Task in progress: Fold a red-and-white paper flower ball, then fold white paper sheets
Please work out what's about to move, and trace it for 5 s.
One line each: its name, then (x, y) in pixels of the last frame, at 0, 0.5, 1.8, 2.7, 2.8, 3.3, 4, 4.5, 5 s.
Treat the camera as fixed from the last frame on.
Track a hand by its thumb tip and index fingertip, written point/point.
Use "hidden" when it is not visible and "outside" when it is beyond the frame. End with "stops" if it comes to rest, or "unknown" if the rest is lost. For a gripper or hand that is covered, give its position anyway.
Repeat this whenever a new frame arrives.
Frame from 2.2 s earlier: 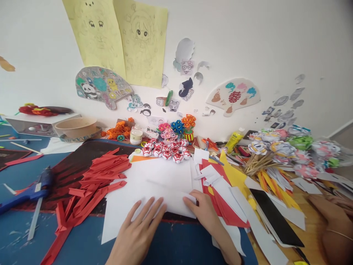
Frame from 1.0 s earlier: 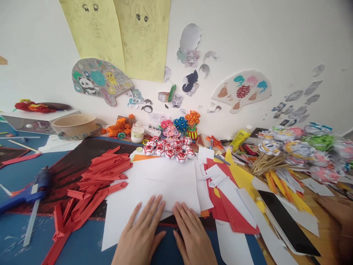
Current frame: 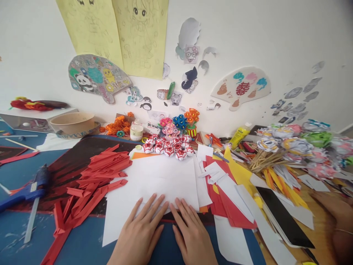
left hand: (161, 222)/(170, 203) (160, 222)/(170, 205) (135, 222)/(142, 203) (143, 219)/(148, 204) (148, 215)/(152, 201) (149, 219)/(155, 208) (163, 218)/(171, 206) (163, 220)/(171, 207) (161, 207)/(163, 213)
right hand: (177, 225)/(170, 205) (178, 224)/(169, 205) (176, 226)/(169, 207) (177, 226)/(169, 207) (177, 226)/(169, 208) (177, 226)/(169, 207) (185, 224)/(180, 207) (201, 227)/(198, 209) (183, 224)/(171, 206)

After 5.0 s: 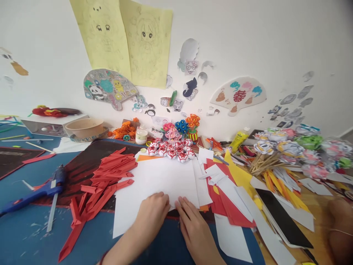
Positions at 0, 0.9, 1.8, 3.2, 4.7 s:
left hand: (165, 203)/(167, 209) (163, 205)/(157, 210) (150, 190)/(145, 195) (156, 186)/(152, 186) (161, 188)/(159, 182)
right hand: (185, 218)/(174, 202) (186, 219)/(174, 205) (178, 201)/(176, 206) (163, 206)/(171, 208) (200, 201)/(202, 208)

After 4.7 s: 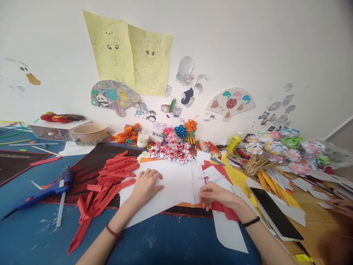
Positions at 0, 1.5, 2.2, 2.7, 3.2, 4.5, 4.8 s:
white paper sheet: (168, 191) (173, 201) (171, 194) (172, 194) (170, 201) (170, 205) (167, 207)
left hand: (163, 186)/(161, 180) (156, 195)/(153, 193) (164, 180)/(163, 175) (167, 191)/(166, 179) (159, 172)/(157, 174) (154, 213)/(168, 195) (166, 216)/(168, 196)
right hand: (199, 195)/(201, 203) (195, 179)/(207, 177) (182, 173)/(182, 174) (185, 172)/(182, 170) (183, 193)/(185, 175) (172, 220)/(173, 222) (168, 208)/(165, 192)

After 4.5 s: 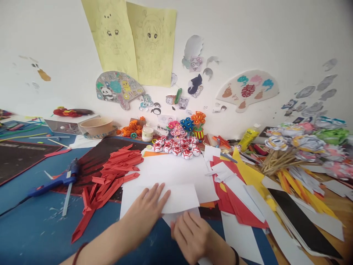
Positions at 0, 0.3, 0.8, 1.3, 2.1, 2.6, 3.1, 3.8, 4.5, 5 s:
white paper sheet: (172, 202) (169, 205) (167, 202) (168, 207) (172, 203) (167, 198) (172, 202) (171, 200) (161, 183) (173, 177)
left hand: (155, 210)/(171, 192) (167, 214)/(171, 193) (150, 199)/(150, 188) (161, 193)/(158, 189) (164, 187)/(167, 191) (137, 186)/(134, 192) (169, 184)/(165, 186) (165, 177)/(163, 179) (150, 158)/(149, 161) (173, 176)/(173, 156)
right hand: (174, 219)/(175, 221) (170, 206)/(167, 189) (185, 198)/(183, 186) (174, 191)/(172, 187) (177, 186)/(175, 188) (178, 184)/(178, 186) (181, 188)/(182, 189) (185, 188)/(186, 192) (193, 172)/(180, 172) (186, 180)/(179, 172)

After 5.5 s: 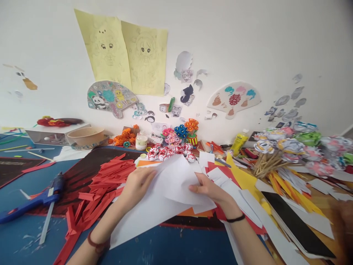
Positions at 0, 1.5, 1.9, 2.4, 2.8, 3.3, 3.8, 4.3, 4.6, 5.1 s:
white paper sheet: (168, 190) (172, 223) (172, 223) (172, 224) (172, 227) (171, 227) (173, 226) (174, 222) (171, 215) (185, 212)
left hand: (157, 174)/(159, 174) (172, 194)/(172, 197) (170, 193)/(170, 197) (164, 197)/(165, 199) (166, 199)/(165, 202) (169, 197)/(171, 201) (173, 195)/(174, 200) (174, 191)/(174, 195) (167, 181)/(166, 182) (171, 174)/(166, 179)
right hand: (190, 187)/(182, 180) (173, 198)/(173, 199) (173, 197)/(173, 198) (173, 200)/(174, 201) (174, 201)/(173, 202) (174, 201)/(172, 202) (174, 200)/(173, 201) (176, 195)/(175, 197) (183, 181)/(181, 186) (193, 171)/(192, 175)

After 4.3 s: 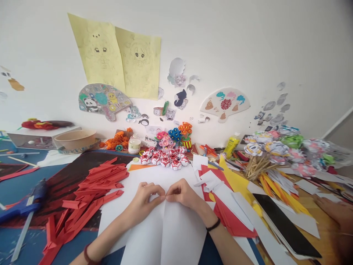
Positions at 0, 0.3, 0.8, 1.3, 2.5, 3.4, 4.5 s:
white paper sheet: (163, 228) (162, 221) (176, 217) (179, 211) stops
left hand: (165, 196)/(165, 200) (158, 185)/(157, 186) (162, 177)/(157, 183) (164, 177)/(159, 185) (161, 181)/(157, 189) (161, 181)/(156, 189) (164, 179)/(156, 188)
right hand: (167, 200)/(166, 201) (174, 185)/(173, 190) (184, 175)/(184, 179) (183, 177)/(184, 182) stops

